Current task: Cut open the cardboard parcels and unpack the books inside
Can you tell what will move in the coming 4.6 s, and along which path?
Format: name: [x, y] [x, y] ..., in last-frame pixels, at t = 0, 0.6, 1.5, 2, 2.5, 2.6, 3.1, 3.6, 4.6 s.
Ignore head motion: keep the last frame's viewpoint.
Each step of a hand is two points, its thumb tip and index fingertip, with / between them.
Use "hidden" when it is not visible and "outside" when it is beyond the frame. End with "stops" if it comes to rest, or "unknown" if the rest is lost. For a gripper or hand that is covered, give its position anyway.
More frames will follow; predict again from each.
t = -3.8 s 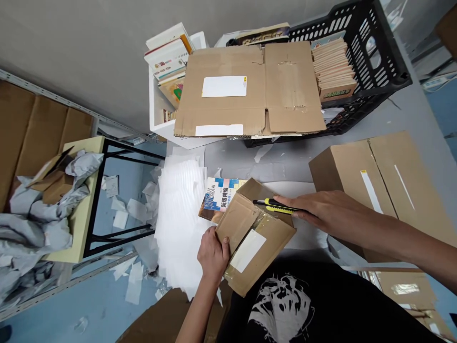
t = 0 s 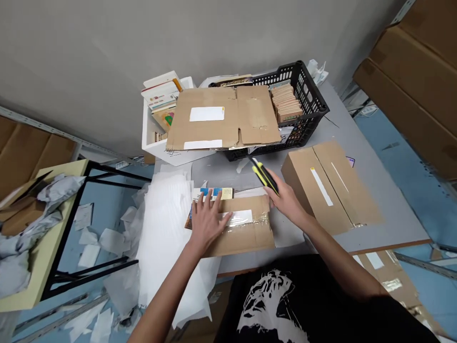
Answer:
small cardboard box: [234, 225] [223, 217] [226, 217] [227, 220] [227, 225] [227, 225] [226, 224] [234, 224] [233, 230]
yellow and black utility knife: [264, 176] [267, 208] [264, 199] [271, 213] [274, 227] [275, 231] [282, 250] [271, 197] [268, 203]
left hand: [230, 213]/[221, 194] [203, 204]/[196, 199] [205, 202]/[197, 199] [210, 202]/[200, 203] [211, 204]/[201, 205] [212, 204]/[201, 204] [210, 203]/[201, 203] [210, 207]/[203, 211] [213, 222]/[219, 208]
right hand: [266, 187]/[264, 168] [270, 217]/[264, 203] [271, 211]/[263, 200] [278, 224]/[269, 211] [280, 239]/[270, 223] [280, 242]/[270, 227] [292, 259]/[279, 241] [271, 204]/[268, 194] [258, 223]/[259, 212]

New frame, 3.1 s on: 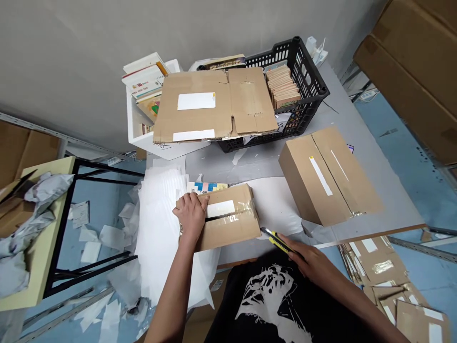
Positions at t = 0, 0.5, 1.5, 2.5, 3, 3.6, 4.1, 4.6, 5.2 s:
small cardboard box: [223, 217] [231, 218] [230, 223] [216, 224] [235, 237] [231, 234] [233, 221] [194, 206] [192, 197]
yellow and black utility knife: [280, 243] [269, 189] [265, 195] stops
bundle of yellow books with foam wrap: hidden hidden hidden [221, 220] [228, 229] [221, 237] [224, 229] [206, 238] [162, 259]
left hand: [205, 197]/[196, 198] [206, 202]/[198, 206] [209, 217]/[215, 202] [191, 205]/[189, 205] [226, 248]/[222, 246] [203, 259]/[194, 248] [202, 226]/[184, 222] [160, 231]/[141, 217] [157, 224]/[159, 214]
right hand: [291, 251]/[278, 233] [269, 195]/[266, 186] [255, 216]/[257, 204] [249, 221]/[234, 207] [255, 256]/[261, 242] [239, 232]/[231, 224] [258, 200]/[258, 183] [245, 191]/[229, 171] [229, 193]/[216, 180]

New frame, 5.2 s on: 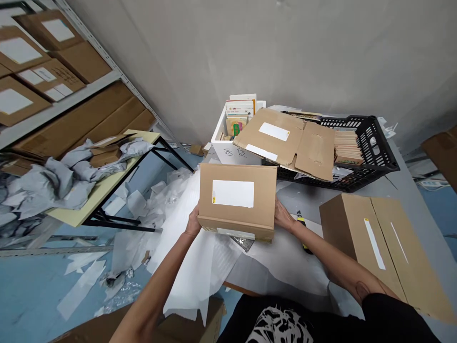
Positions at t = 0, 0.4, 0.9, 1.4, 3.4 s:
small cardboard box: [237, 200] [241, 198] [249, 197] [270, 232] [256, 232]
yellow and black utility knife: [303, 232] [303, 232] [303, 232] hidden [314, 225]
left hand: [203, 208]/[205, 201] [208, 207]/[211, 199] [199, 206]/[203, 201] [232, 226]/[231, 222] [249, 247]/[234, 231]
right hand: [267, 212]/[264, 196] [275, 216]/[265, 212] [290, 232]/[278, 223] [307, 279]/[295, 269] [314, 238]/[323, 232]

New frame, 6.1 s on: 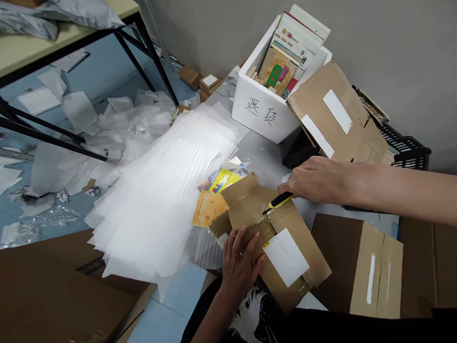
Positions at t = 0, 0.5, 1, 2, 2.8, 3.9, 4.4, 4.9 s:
small cardboard box: [277, 243] [279, 244] [279, 246] [283, 245] [284, 247] [264, 230] [237, 234] [215, 208]
yellow and black utility knife: [281, 200] [288, 195] [306, 184] [283, 233] [322, 297] [322, 288] [278, 258] [269, 236]
left hand: [258, 252]/[257, 235] [258, 251]/[258, 234] [259, 250]/[257, 234] [259, 235]/[258, 218] [260, 235]/[256, 215] [199, 237]/[186, 215] [237, 204]/[230, 165] [186, 182]/[187, 169]
right hand: [300, 186]/[285, 187] [310, 184]/[292, 192] [320, 188]/[315, 184] [298, 257]/[288, 231] [352, 337]/[325, 295] [336, 284]/[310, 257] [285, 250]/[264, 238] [274, 247]/[263, 212]

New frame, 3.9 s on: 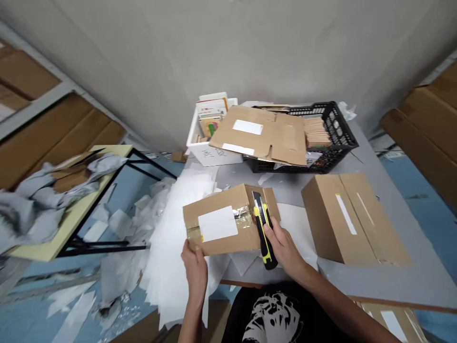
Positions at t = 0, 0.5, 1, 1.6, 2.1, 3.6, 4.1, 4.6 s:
small cardboard box: [228, 219] [198, 225] [199, 224] [197, 224] [199, 223] [211, 217] [214, 218] [208, 221]
yellow and black utility knife: [264, 232] [215, 226] [202, 215] [189, 217] [194, 222] [283, 234] stops
left hand: [195, 246]/[187, 238] [195, 211]/[185, 194] [175, 217]/[175, 210] [174, 217]/[174, 212] [175, 215]/[176, 212] [204, 214]/[199, 194] [197, 213]/[201, 197] [187, 208]/[201, 196]
right hand: [265, 223]/[258, 219] [217, 218]/[215, 220] [213, 220]/[207, 207] [209, 227]/[195, 211] [219, 230]/[201, 215] [213, 217]/[239, 205] [219, 216]/[236, 205] [215, 221]/[230, 205]

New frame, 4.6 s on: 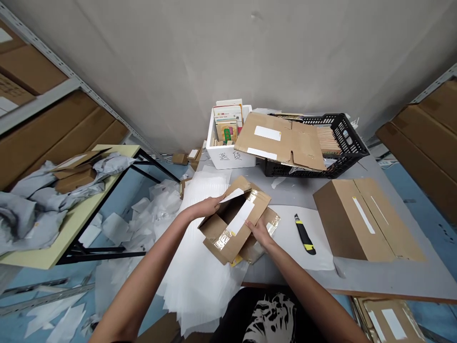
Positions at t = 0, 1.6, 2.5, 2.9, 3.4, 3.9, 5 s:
small cardboard box: [237, 221] [240, 222] [240, 220] [243, 231] [258, 216] [258, 219] [262, 216]
left hand: [217, 208]/[227, 196] [236, 178]/[240, 173] [224, 177]/[227, 180] [216, 174]/[216, 173] [229, 182]/[231, 183] [227, 192]/[224, 189] [272, 207]/[282, 202]
right hand: [245, 220]/[255, 206] [247, 213]/[269, 201] [272, 219]/[277, 195] [285, 224]/[296, 190] [279, 221]/[289, 201] [296, 225]/[289, 212] [307, 250]/[308, 238]

